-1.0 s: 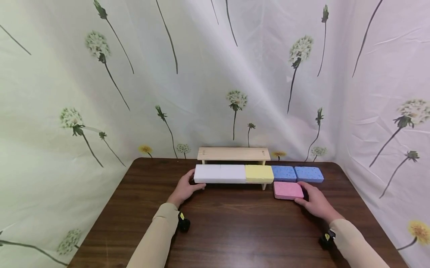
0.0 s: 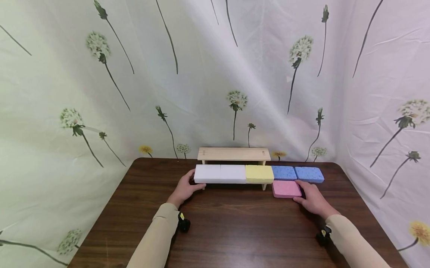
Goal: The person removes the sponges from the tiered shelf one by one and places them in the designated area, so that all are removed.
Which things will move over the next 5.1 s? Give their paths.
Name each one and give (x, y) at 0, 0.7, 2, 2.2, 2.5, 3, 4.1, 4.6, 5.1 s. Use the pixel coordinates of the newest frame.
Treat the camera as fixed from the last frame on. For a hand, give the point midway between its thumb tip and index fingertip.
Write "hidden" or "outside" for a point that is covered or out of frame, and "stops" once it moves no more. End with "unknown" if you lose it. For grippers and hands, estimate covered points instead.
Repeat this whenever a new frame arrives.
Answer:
yellow sponge: (259, 173) (259, 173) (259, 173) (259, 173) (259, 173) (260, 174) (264, 174) (276, 174) (286, 175)
right hand: (285, 189) (285, 189) (274, 178) (268, 176) (263, 173) (259, 172) (263, 173) (276, 174) (287, 175)

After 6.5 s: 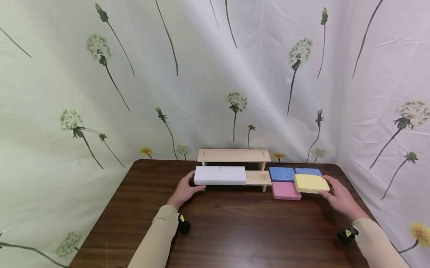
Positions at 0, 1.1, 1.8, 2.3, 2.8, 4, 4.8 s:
yellow sponge: (312, 183) (317, 191) stops
right hand: (312, 184) (318, 192) (317, 193) (316, 192) (316, 192) (274, 174) (245, 174)

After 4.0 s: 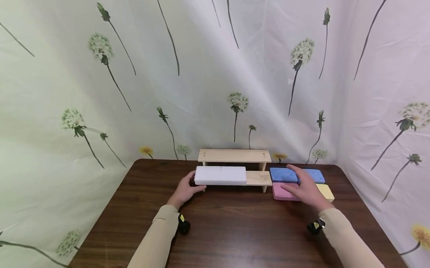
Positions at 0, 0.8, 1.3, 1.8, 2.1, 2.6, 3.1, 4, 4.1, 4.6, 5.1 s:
white sponge: (234, 175) (234, 175) (234, 175) (234, 175) (234, 175) (234, 175) (234, 176) (258, 184) (260, 186) (273, 191) (285, 199)
right hand: (275, 175) (245, 174) (239, 174) (235, 174) (234, 173) (233, 174) (234, 175) (256, 183) (259, 184) (273, 191) (285, 198)

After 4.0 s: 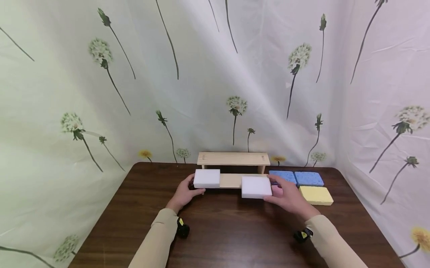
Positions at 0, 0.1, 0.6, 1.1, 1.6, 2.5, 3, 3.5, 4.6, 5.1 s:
white sponge: (257, 187) (259, 189) (272, 194) (285, 202) (287, 208) (289, 211) (291, 210) (294, 211) (293, 217) (293, 217)
right hand: (256, 186) (259, 187) (272, 193) (284, 201) (288, 206) (289, 211) (290, 211) (291, 212) (292, 209) (286, 201)

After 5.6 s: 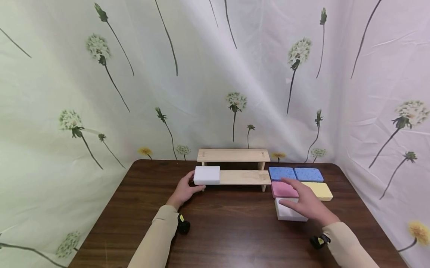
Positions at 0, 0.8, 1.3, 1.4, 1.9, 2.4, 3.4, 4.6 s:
right hand: (271, 189) (254, 181) (244, 180) (241, 180) (232, 179) (224, 178) (212, 174) (207, 173)

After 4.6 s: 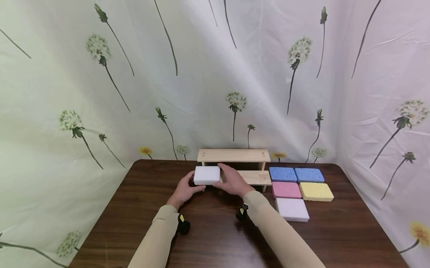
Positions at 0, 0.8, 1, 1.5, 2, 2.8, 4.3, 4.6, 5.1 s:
white sponge: (207, 175) (209, 175) (211, 176) (216, 176) (219, 177) (227, 179) (249, 183) (254, 185) (263, 186)
right hand: (207, 173) (210, 174) (212, 175) (216, 175) (220, 176) (228, 178) (249, 182) (254, 184) (264, 186)

